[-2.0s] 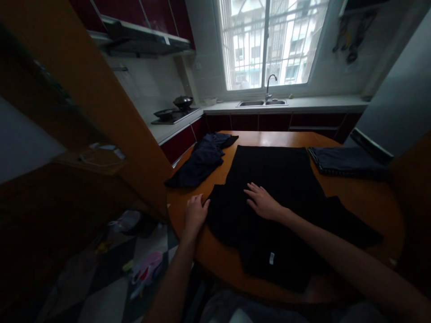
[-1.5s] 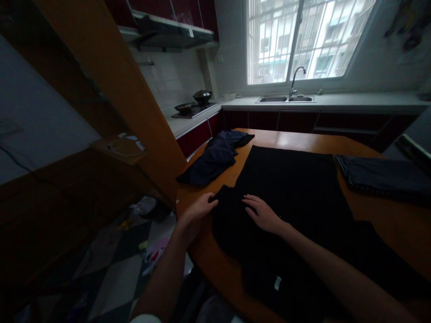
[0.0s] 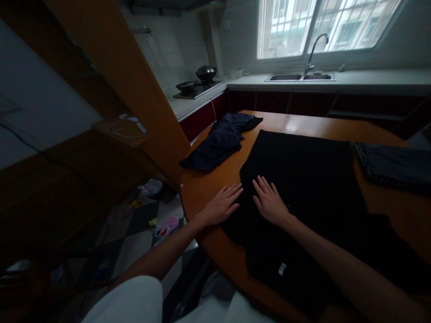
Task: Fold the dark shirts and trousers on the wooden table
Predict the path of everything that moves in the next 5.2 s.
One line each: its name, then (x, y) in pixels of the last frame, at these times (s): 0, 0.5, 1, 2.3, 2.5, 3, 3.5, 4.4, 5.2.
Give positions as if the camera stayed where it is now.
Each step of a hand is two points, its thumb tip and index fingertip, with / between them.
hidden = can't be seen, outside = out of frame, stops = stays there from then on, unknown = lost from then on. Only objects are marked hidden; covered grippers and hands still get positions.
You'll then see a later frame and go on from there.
black polo shirt: (303, 199) (303, 202) (301, 203) (296, 201) (297, 201) (291, 199) (290, 198) (288, 195) (285, 192)
left hand: (239, 205)/(246, 191) (223, 221)/(228, 222) (239, 185)/(244, 185) (248, 168)/(251, 160) (240, 161)/(243, 155) (254, 173)/(259, 165) (264, 195)/(273, 184) (264, 193)/(272, 183) (342, 227)/(355, 220)
right hand: (255, 197)/(252, 183) (255, 194)/(252, 181) (253, 196)/(251, 184) (254, 192)/(251, 185) (255, 193)/(252, 185) (256, 191)/(253, 182) (382, 219)/(380, 210) (372, 224)/(360, 217) (355, 197)/(356, 199)

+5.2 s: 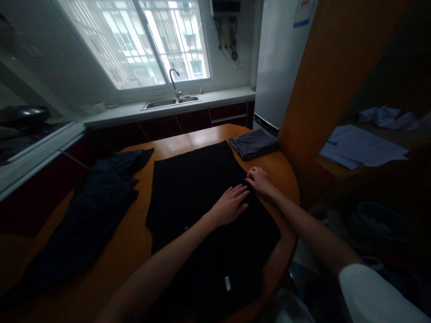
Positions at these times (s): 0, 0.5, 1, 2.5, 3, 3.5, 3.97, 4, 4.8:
black polo shirt: (205, 212) (211, 211) (211, 212) stops
left hand: (247, 208)/(251, 196) (209, 169)/(217, 165) (177, 215)/(177, 202) (150, 221)/(152, 224) (156, 226)/(154, 229) (156, 225)/(154, 228) (181, 231)/(175, 214) (181, 232)/(174, 214) (168, 227)/(161, 214)
right hand: (246, 178)/(247, 179) (255, 174)/(249, 172) (237, 197)/(235, 184) (250, 184)/(250, 177) (201, 241)/(194, 244) (194, 244)/(193, 246) (229, 194)/(226, 182) (234, 191)/(233, 179) (244, 185)/(242, 177)

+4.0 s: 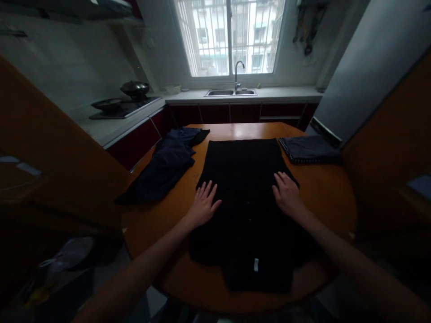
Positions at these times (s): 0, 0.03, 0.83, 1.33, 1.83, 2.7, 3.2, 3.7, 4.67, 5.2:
left hand: (221, 202)/(219, 186) (220, 202)/(218, 186) (212, 194)/(207, 182) (209, 193)/(205, 181) (207, 192)/(204, 181) (205, 194)/(204, 184) (204, 196)/(203, 184) (205, 196)/(203, 184) (219, 201)/(217, 187) (227, 208)/(227, 192)
right hand: (272, 187)/(271, 176) (277, 186)/(278, 175) (287, 185)/(286, 176) (293, 184)/(294, 179) (285, 188)/(283, 179) (264, 150)/(273, 146) (260, 141)/(268, 137) unknown

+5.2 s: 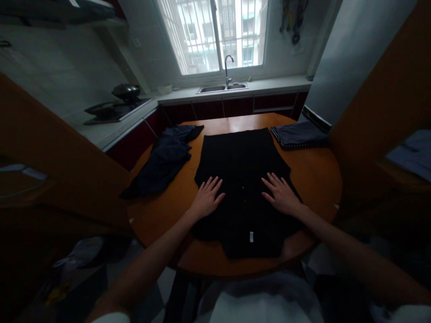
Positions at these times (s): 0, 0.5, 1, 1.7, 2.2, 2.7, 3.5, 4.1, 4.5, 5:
left hand: (224, 194)/(223, 180) (216, 217)/(221, 201) (218, 248)/(229, 237) (225, 251)/(240, 233) (222, 242)/(234, 234) (226, 221)/(229, 216) (214, 227)/(214, 220) (203, 228)/(201, 232) (244, 227)/(248, 207) (244, 230)/(242, 204)
right hand: (264, 192)/(262, 179) (281, 207)/(275, 191) (290, 224)/(274, 212) (285, 240)/(269, 231) (283, 231)/(272, 226) (277, 217)/(279, 224) (293, 220)/(292, 216) (303, 216)/(303, 220) (264, 221)/(255, 203) (260, 224)/(257, 199)

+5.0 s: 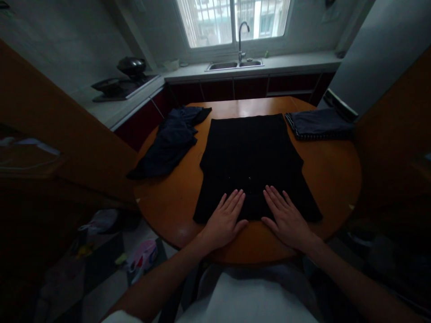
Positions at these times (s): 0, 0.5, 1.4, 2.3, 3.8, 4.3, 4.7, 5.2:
black polo shirt: (251, 167) (250, 168) (250, 169) (251, 168) (250, 168) (251, 174) (250, 164) (246, 153)
left hand: (247, 221)/(247, 196) (236, 220)/(242, 199) (250, 223)/(253, 197) (237, 218)/(240, 194) (199, 219)/(209, 216) (197, 217)/(203, 218) (203, 174)/(204, 174) (212, 150)/(211, 152)
right hand: (263, 216)/(263, 192) (266, 225)/(263, 199) (267, 220)/(259, 197) (266, 218)/(261, 195) (311, 215)/(297, 214) (317, 214)/(308, 212) (297, 166)/(295, 166) (278, 146)/(279, 148)

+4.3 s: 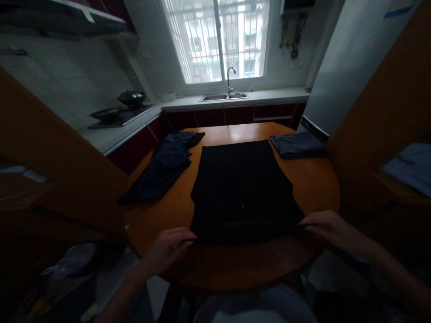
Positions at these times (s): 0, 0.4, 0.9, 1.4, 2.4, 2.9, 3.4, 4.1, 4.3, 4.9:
black polo shirt: (242, 192) (241, 182) (238, 173) (239, 172) (238, 172) (239, 170) (239, 171) (240, 171) (237, 185) (237, 194)
left hand: (191, 239)/(197, 240) (197, 194)/(198, 195) (206, 171)/(206, 173) (204, 169)/(204, 169) (204, 168)/(204, 167) (219, 168)/(219, 160) (212, 180)/(211, 171) (193, 203)/(193, 204) (184, 221)/(184, 223) (201, 189)/(199, 190)
right hand: (305, 226)/(298, 226) (283, 182)/(282, 182) (266, 165)/(267, 166) (266, 161)/(266, 162) (266, 157)/(266, 158) (256, 160)/(255, 154) (264, 170)/(266, 163) (289, 189)/(289, 192) (296, 203)/(297, 206) (268, 177)/(267, 178)

